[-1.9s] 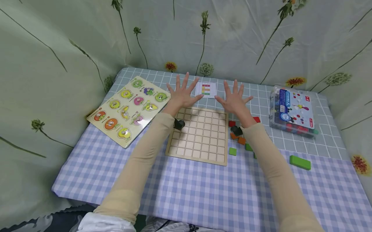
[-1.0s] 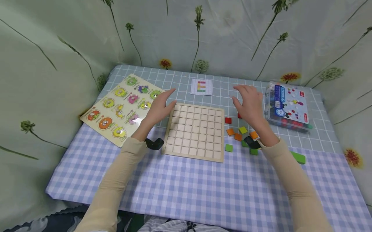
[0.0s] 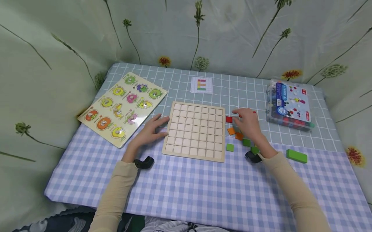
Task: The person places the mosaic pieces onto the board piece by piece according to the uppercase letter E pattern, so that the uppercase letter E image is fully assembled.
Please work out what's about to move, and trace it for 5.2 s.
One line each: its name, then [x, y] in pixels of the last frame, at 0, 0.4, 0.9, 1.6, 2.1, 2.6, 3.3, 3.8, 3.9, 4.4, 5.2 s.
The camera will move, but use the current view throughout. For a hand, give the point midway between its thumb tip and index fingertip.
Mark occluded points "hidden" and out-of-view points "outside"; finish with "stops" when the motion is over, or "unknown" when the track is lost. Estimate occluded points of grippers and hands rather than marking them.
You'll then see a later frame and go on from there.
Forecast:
red square tile: [229, 120] [228, 119] [229, 119] [225, 116] [214, 114] [200, 113] [191, 114] stops
right hand: [232, 115] [229, 119] [229, 120] [226, 117] [213, 114] [200, 113] [190, 114] [189, 114] [189, 114] [194, 111] [218, 109]

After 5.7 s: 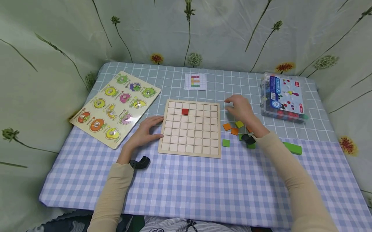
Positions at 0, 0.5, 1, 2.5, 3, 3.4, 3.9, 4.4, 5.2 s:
red square tile: hidden hidden [235, 108] [223, 106] [208, 108] [200, 109] [195, 110] [193, 110] [193, 112]
right hand: [225, 104] [232, 105] [233, 106] [220, 106] [205, 107] [197, 109] [192, 110] [188, 111] [198, 108]

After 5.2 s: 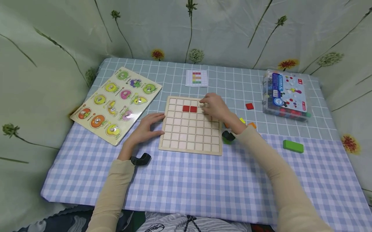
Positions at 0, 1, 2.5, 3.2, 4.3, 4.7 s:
red square tile: [249, 106] hidden [249, 105] [249, 107] [226, 108] [216, 110]
right hand: [200, 105] [234, 103] [247, 105] [248, 108] [225, 109] [213, 110]

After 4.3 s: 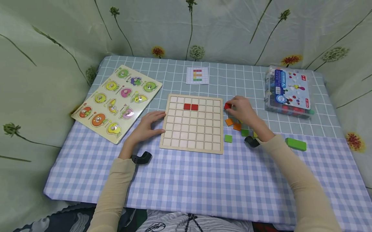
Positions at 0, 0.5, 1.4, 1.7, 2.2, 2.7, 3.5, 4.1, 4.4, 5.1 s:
red square tile: [227, 106] [217, 108] [204, 107] stops
right hand: [226, 107] [214, 108] [201, 108] [200, 108] [202, 106] [219, 107] [233, 113] [237, 115] [239, 116] [240, 120]

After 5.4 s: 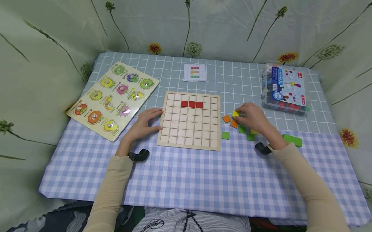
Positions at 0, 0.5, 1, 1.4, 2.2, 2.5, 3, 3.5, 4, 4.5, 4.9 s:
yellow square tile: [235, 114] [218, 111] [203, 109] [192, 109] [185, 110] stops
right hand: [233, 115] [216, 112] [201, 111] [190, 110] [182, 111] [181, 111] [184, 110] [184, 111] [203, 108] [222, 111] [230, 115]

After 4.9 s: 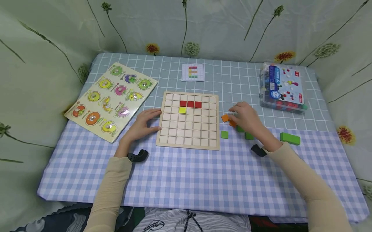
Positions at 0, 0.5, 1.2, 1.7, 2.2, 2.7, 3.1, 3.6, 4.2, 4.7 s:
orange square tile: [249, 120] [249, 120] [249, 120] [249, 120] [249, 120] [248, 120] [247, 119] [243, 115] [223, 114] [206, 113]
right hand: [228, 114] [240, 120] [250, 126] [251, 128] [252, 125] [248, 122] [247, 120] [241, 117] [221, 114] [205, 114]

